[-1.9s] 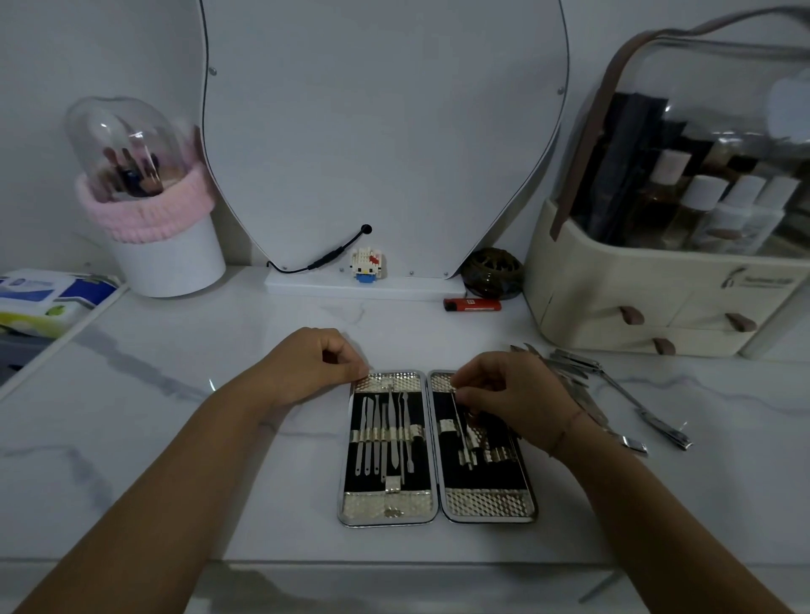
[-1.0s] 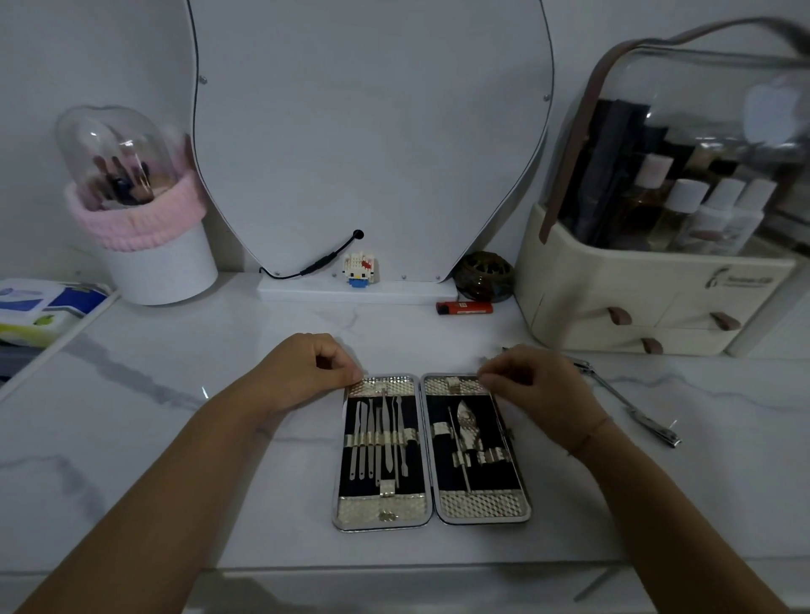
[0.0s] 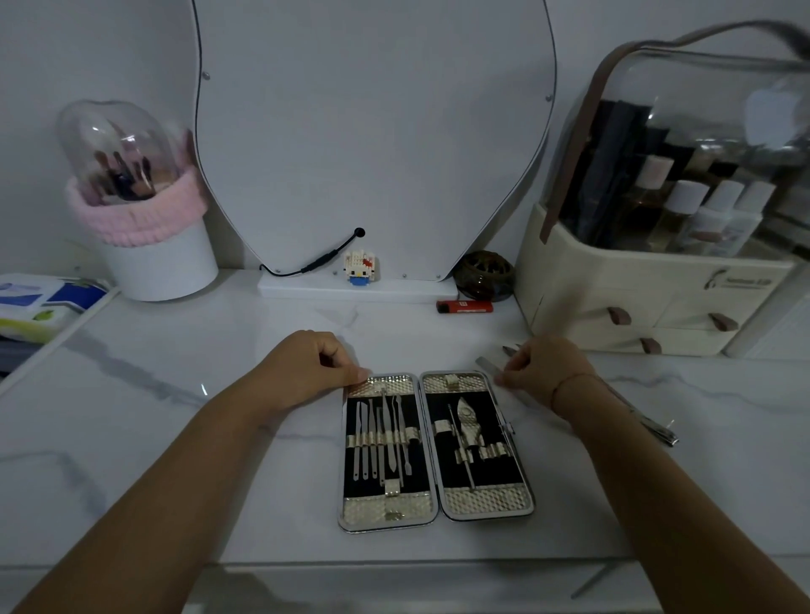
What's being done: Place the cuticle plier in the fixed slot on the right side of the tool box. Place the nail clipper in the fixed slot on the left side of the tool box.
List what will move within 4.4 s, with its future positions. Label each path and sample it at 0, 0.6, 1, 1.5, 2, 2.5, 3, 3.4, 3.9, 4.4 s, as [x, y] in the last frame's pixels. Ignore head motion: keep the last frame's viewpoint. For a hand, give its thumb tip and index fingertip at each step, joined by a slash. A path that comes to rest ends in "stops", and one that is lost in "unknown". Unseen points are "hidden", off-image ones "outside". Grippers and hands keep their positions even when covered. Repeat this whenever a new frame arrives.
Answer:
flat gray nail file: [495, 372] [495, 370] [450, 366] [441, 422] [448, 445] stops
long pointed metal nail file: hidden hidden hidden hidden hidden [554, 367] [536, 335] [420, 382] [412, 432] [416, 448]
right hand: [492, 374]/[502, 378] [494, 372]/[500, 368] [447, 351]/[445, 324] [429, 377]/[423, 374] [479, 361]/[471, 355] [530, 349]/[536, 355] [516, 312]/[521, 324] [416, 333]/[416, 323] [406, 356]/[402, 354] [400, 372]/[399, 365]

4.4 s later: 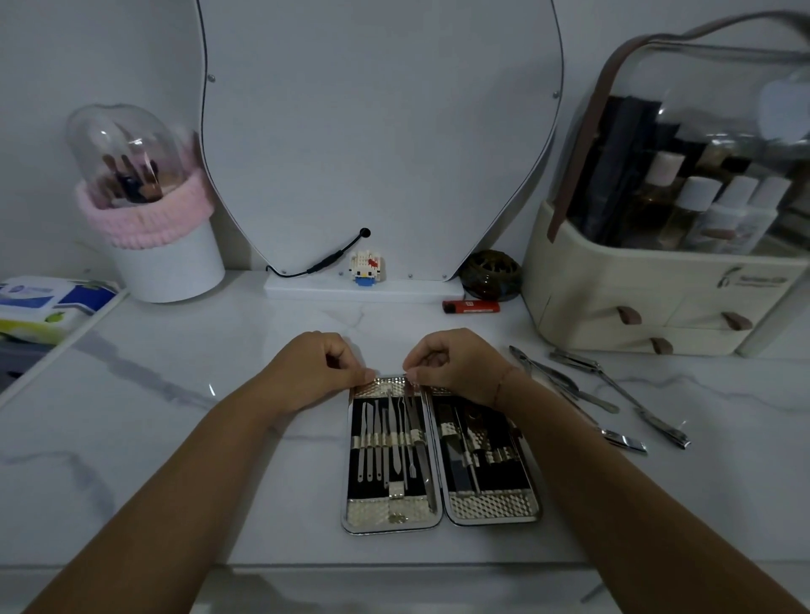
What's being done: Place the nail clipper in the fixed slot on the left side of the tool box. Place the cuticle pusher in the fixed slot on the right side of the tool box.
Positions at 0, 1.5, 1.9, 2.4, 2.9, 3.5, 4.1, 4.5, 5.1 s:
metal tweezers: [587, 396] [587, 396] [587, 396] [587, 396] [600, 402] [594, 397] [497, 376] [420, 378] [413, 384]
right hand: [406, 372]/[405, 366] [593, 402]/[606, 403] [599, 403]/[607, 405] [605, 399]/[606, 399] [610, 399]/[621, 410] [607, 396]/[613, 391] [504, 363]/[505, 359] [428, 363]/[431, 369] [420, 374]/[432, 387]

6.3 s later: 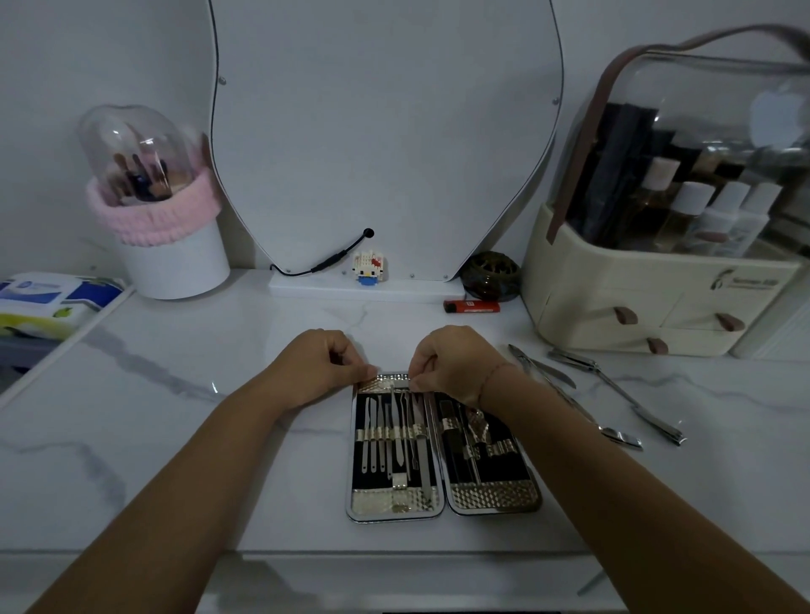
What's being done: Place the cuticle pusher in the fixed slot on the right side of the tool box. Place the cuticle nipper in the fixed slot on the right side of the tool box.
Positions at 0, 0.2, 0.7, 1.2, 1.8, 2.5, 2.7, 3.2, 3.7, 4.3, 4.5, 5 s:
metal cuticle pusher: [572, 403] [572, 403] [572, 403] [572, 403] [572, 403] [583, 406] [585, 406] [564, 359] [395, 387] [364, 408] stops
left hand: [378, 372]/[356, 374] [378, 371]/[355, 374] [378, 371]/[358, 376] [377, 372]/[361, 377] [379, 371]/[363, 379] [381, 372]/[363, 378] [381, 373]/[361, 379] [380, 370]/[363, 377] [391, 376]/[388, 378] [362, 370]/[364, 371] stops
right hand: [408, 379]/[408, 375] [402, 378]/[405, 377] [395, 380]/[396, 377] [522, 359]/[522, 359] [588, 398]/[587, 408] [580, 406]/[597, 414] [584, 405]/[599, 422] [560, 369]/[565, 346] [393, 388]/[389, 355] [365, 375]/[362, 371] [372, 364]/[362, 371] [378, 369]/[363, 373]

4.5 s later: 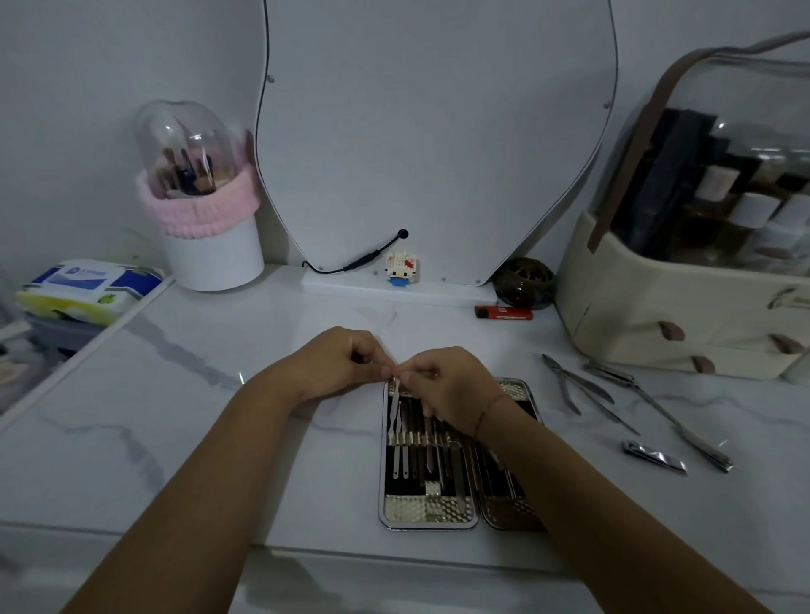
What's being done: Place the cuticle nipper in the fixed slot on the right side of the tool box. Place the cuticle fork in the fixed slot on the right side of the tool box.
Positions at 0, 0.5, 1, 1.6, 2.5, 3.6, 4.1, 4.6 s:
metal cuticle pusher: [395, 410] [394, 409] [393, 413] [391, 427] [391, 438] stops
slim metal manicure pick: [613, 415] [613, 415] [613, 415] [613, 415] [613, 415] [614, 416] [587, 393] [561, 396]
left hand: [393, 371]/[395, 371] [392, 368]/[397, 371] [393, 371]/[396, 372] [394, 371]/[400, 372] [395, 371]/[402, 372] [411, 378]/[395, 380] stops
right hand: [404, 366]/[394, 373] [410, 373]/[394, 375] [409, 368]/[395, 380] [400, 376]/[392, 383] [399, 384]/[389, 391] [612, 409]/[634, 436] [573, 381]/[577, 383] [548, 382]/[544, 358]

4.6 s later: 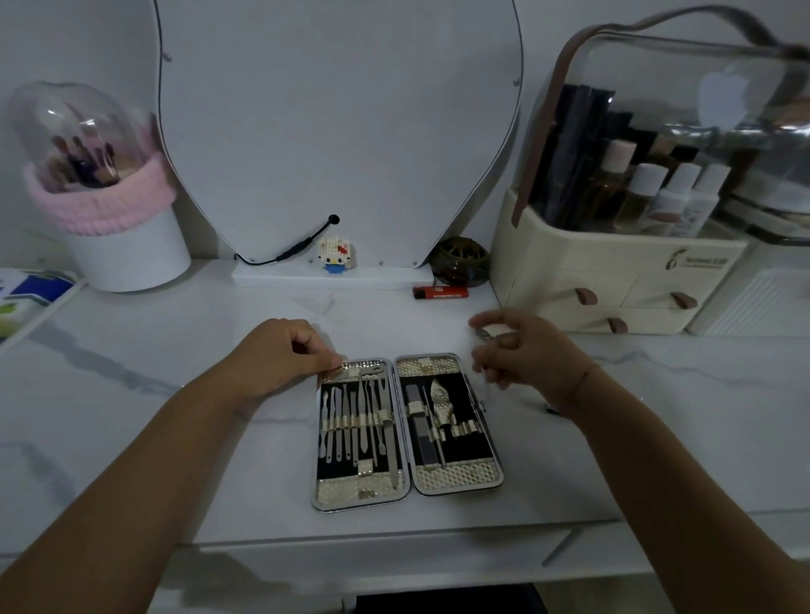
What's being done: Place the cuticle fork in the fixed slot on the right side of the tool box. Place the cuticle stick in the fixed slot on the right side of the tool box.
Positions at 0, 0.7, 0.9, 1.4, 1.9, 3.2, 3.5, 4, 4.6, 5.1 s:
slim metal manicure pick: [483, 365] [467, 403] [476, 428] stops
slim metal cuticle fork: [522, 356] [522, 356] [522, 356] [522, 356] [538, 369] [461, 414] [465, 420] [469, 426] stops
thin metal manicure rod: [585, 374] [585, 374] [585, 374] [585, 374] [585, 374] [585, 374] [585, 374] [589, 374] [595, 355] [465, 372]
right hand: [474, 354]/[470, 331] [452, 366]/[452, 359] [450, 382]/[450, 383] [529, 349]/[533, 348] [535, 365]/[543, 373] [449, 380]/[443, 373] [457, 378]/[450, 375] [568, 361]/[578, 367] [579, 339]/[583, 355] [456, 352]/[449, 339]

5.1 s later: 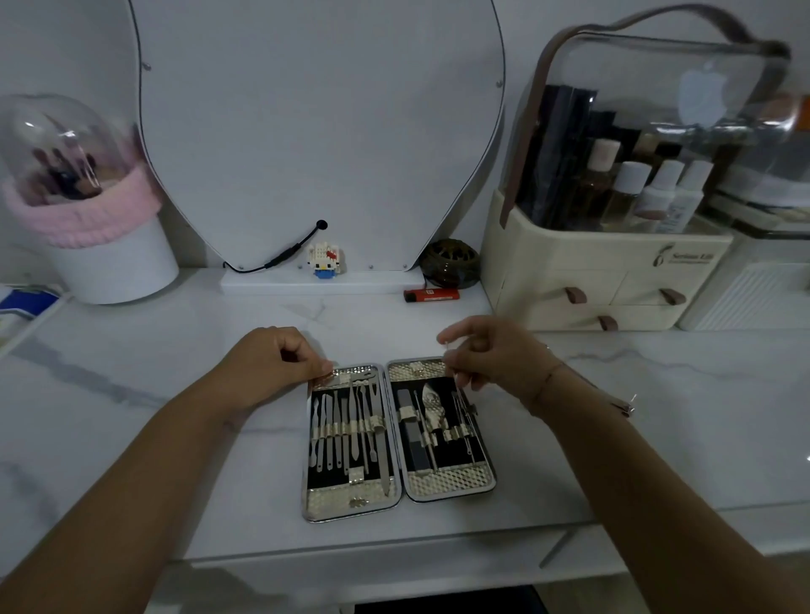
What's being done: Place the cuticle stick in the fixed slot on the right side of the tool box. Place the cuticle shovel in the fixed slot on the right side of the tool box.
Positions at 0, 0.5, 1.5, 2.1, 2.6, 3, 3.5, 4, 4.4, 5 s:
thin metal manicure rod: [456, 375] [464, 408] [470, 429] stops
slim metal cuticle shovel: [570, 366] [570, 366] [569, 367] [592, 344] [456, 376] [453, 404] [450, 408] [453, 408] [449, 409] [446, 411]
right hand: [447, 355]/[439, 343] [447, 365]/[445, 361] [560, 364]/[573, 366] [573, 320]/[571, 324] [446, 348]/[445, 342] [436, 362]/[440, 354] [432, 370]/[434, 364] [435, 369]/[438, 361] [426, 370]/[433, 363] [424, 368]/[431, 366]

